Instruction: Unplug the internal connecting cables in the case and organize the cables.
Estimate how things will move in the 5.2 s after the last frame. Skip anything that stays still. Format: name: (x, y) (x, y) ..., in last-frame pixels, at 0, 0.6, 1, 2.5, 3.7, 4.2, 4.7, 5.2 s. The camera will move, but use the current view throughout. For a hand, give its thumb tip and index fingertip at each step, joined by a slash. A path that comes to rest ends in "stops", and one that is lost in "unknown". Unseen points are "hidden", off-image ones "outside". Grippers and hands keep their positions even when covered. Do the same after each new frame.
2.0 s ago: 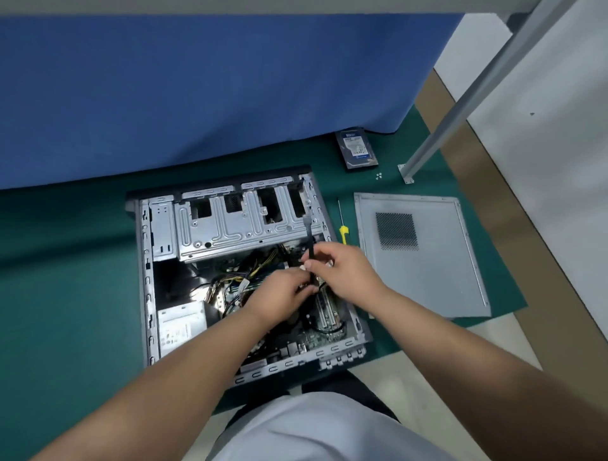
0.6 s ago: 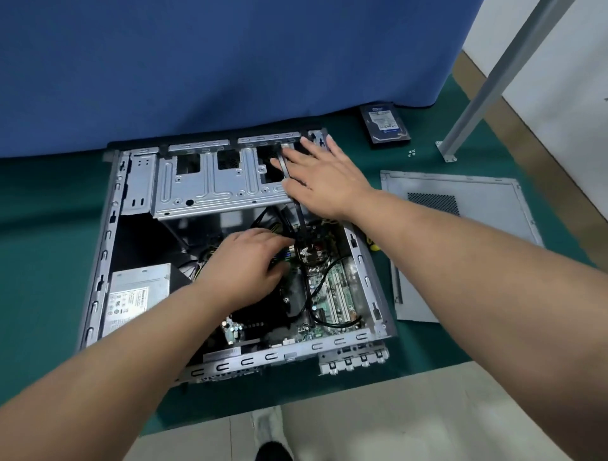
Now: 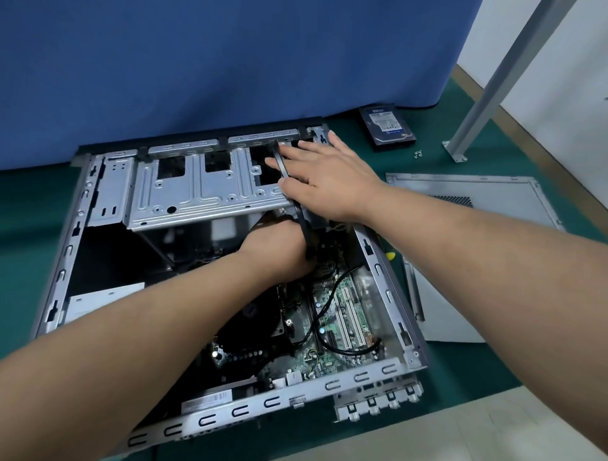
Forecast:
black SATA data cable with white label: (299, 211) (300, 212) (301, 213) (197, 80) (193, 108) (202, 158) (227, 167) (242, 171)
left hand: (316, 250)/(306, 254) (314, 259)/(305, 251) (315, 261)/(307, 251) (227, 159)/(239, 171) (224, 127)/(227, 139) (185, 105)/(186, 117) (186, 108)/(214, 148) (214, 123)/(225, 141)
right hand: (283, 176)/(268, 157) (283, 178)/(267, 160) (283, 178)/(267, 161) (289, 130)/(261, 118) (276, 170)/(276, 151) (262, 196)/(235, 175) (273, 201)/(251, 187) (283, 194)/(262, 190)

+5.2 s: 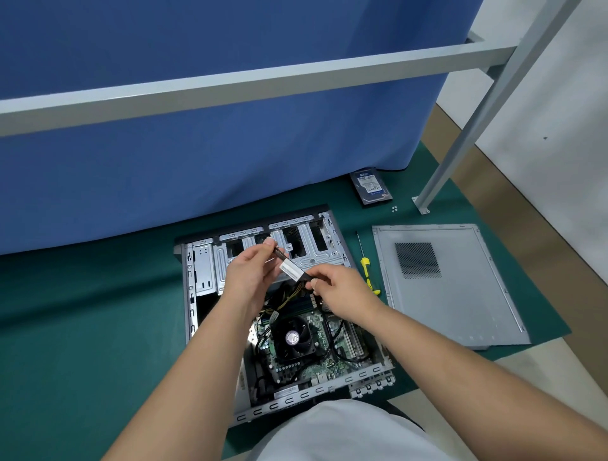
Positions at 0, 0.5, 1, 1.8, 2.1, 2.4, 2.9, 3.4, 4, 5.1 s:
black SATA data cable with white label: (288, 263) (326, 234) (350, 195) (344, 191) stops
black multi-connector power cable: hidden hidden hidden hidden hidden hidden hidden (284, 308) (243, 267) (194, 301)
left hand: (274, 242)/(278, 248) (308, 216)/(307, 221) (293, 215)/(284, 222) (292, 215)/(284, 220) (291, 239)/(288, 219) (269, 315)/(270, 286) (266, 329)/(271, 311) (282, 331)/(275, 331) (237, 275)/(245, 272) (157, 286)/(156, 304)
right hand: (314, 281)/(302, 277) (354, 247)/(350, 245) (362, 210)/(367, 210) (348, 210)/(351, 208) (344, 250)/(340, 243) (346, 331)/(329, 327) (334, 343)/(326, 344) (299, 296)/(295, 299) (287, 253)/(277, 248) (329, 294)/(323, 258)

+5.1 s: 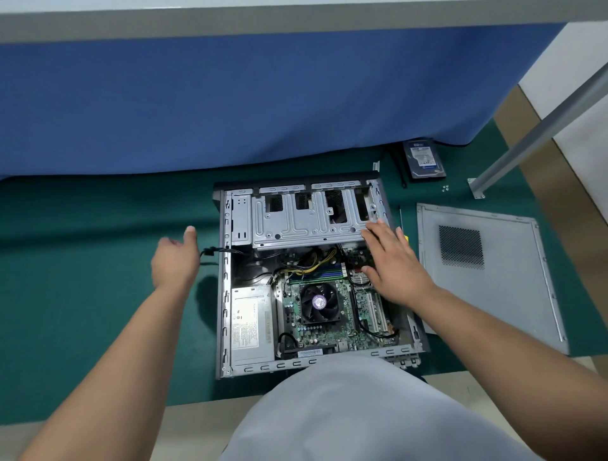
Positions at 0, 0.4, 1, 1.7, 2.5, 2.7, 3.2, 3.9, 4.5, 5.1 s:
black multi-connector power cable: (228, 250) (218, 250) (218, 250) (226, 264) (225, 259) (224, 258) (223, 258) (223, 258) (227, 264) (226, 267)
left hand: (195, 228)/(192, 246) (278, 273)/(275, 258) (283, 273)/(277, 274) (287, 271)/(289, 265) stops
right hand: (364, 267)/(365, 229) (346, 285)/(325, 263) (363, 293)/(330, 270) (332, 262)/(332, 264) (321, 257)/(316, 247) (321, 254)/(315, 245) (325, 252)/(316, 246) (325, 254)/(317, 246) (337, 253)/(338, 257) (306, 274)/(313, 264)

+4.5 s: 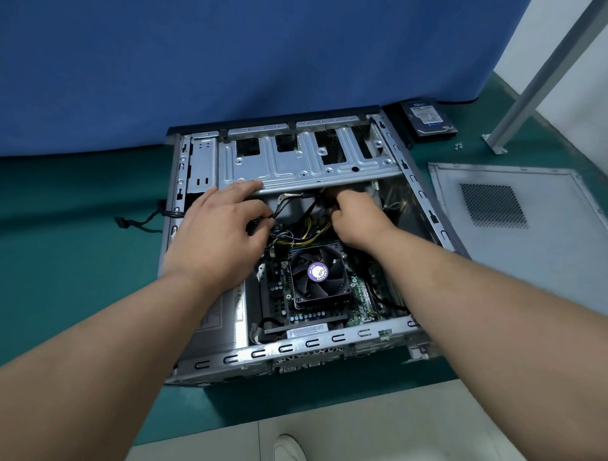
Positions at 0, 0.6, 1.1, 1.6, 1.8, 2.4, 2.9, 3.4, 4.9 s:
black multi-connector power cable: (179, 215) (157, 186) (174, 131) outside outside (218, 7) (254, 88) (277, 86) (268, 158)
left hand: (268, 217)/(269, 213) (265, 217)/(270, 208) (194, 179)/(186, 180) outside outside outside (236, 137)/(257, 161) (286, 167)/(298, 176) (247, 121)/(253, 151)
right hand: (339, 212)/(340, 216) (295, 214)/(304, 200) (305, 99)/(299, 118) (252, 32)/(250, 71) (255, 68)/(258, 65) (315, 130)/(331, 171) (359, 140)/(368, 172) (358, 111)/(349, 127) (276, 224)/(305, 224)

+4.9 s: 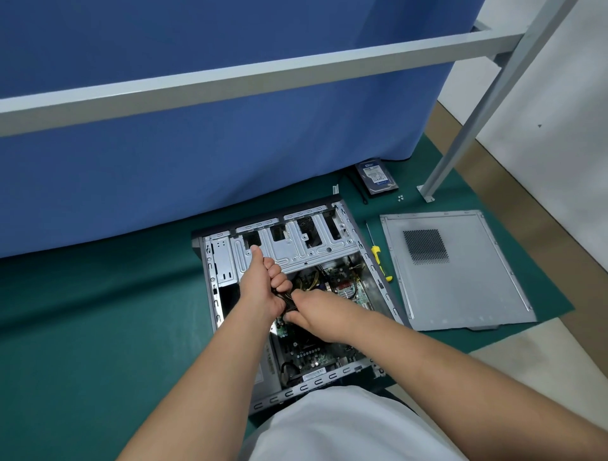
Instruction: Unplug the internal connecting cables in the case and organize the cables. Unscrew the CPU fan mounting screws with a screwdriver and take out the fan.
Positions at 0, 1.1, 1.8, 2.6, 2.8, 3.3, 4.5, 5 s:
black multi-connector power cable: (286, 300) (297, 293) (367, 194) (346, 186) (348, 185) (349, 191) stops
yellow and green screwdriver: (375, 251) (375, 251) (375, 251) (375, 251) (375, 251) (380, 248) (350, 267) (356, 277)
left hand: (257, 243)/(265, 268) (269, 241)/(274, 263) (297, 204)/(291, 206) (294, 207)/(287, 213) (295, 206)/(288, 213) (297, 248)/(291, 228) (318, 305)/(315, 302) (317, 338)/(314, 302)
right hand: (286, 314)/(302, 308) (292, 302)/(308, 299) (367, 204)/(373, 213) (349, 196)/(356, 191) (353, 201)/(355, 197) (381, 271)/(375, 260) (356, 257)/(361, 239) (362, 272)/(365, 255)

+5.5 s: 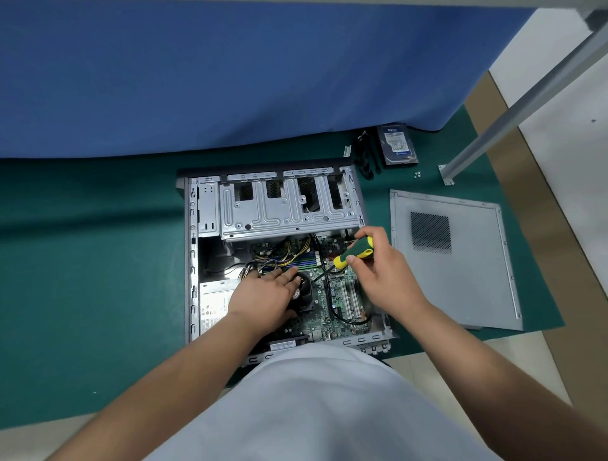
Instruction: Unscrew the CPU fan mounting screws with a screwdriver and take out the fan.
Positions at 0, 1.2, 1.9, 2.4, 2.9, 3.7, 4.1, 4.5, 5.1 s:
yellow and green screwdriver: (341, 261) (325, 267) (325, 263) (321, 267) (321, 266) (321, 260) (318, 270) (322, 271) (323, 266)
left hand: (297, 306)/(300, 270) (298, 307)/(300, 269) (298, 307)/(301, 268) (297, 307)/(299, 269) (298, 307)/(299, 269) (298, 308)/(300, 270) (297, 309)/(303, 272) (261, 288)/(255, 257) (251, 309)/(239, 274)
right hand: (350, 257)/(356, 238) (335, 269)/(321, 257) (316, 244)/(333, 229) (305, 254)/(326, 233) (303, 248)/(325, 232) (298, 259)/(326, 249) (309, 256)/(319, 236) (317, 267)/(332, 249) (307, 239)/(331, 229)

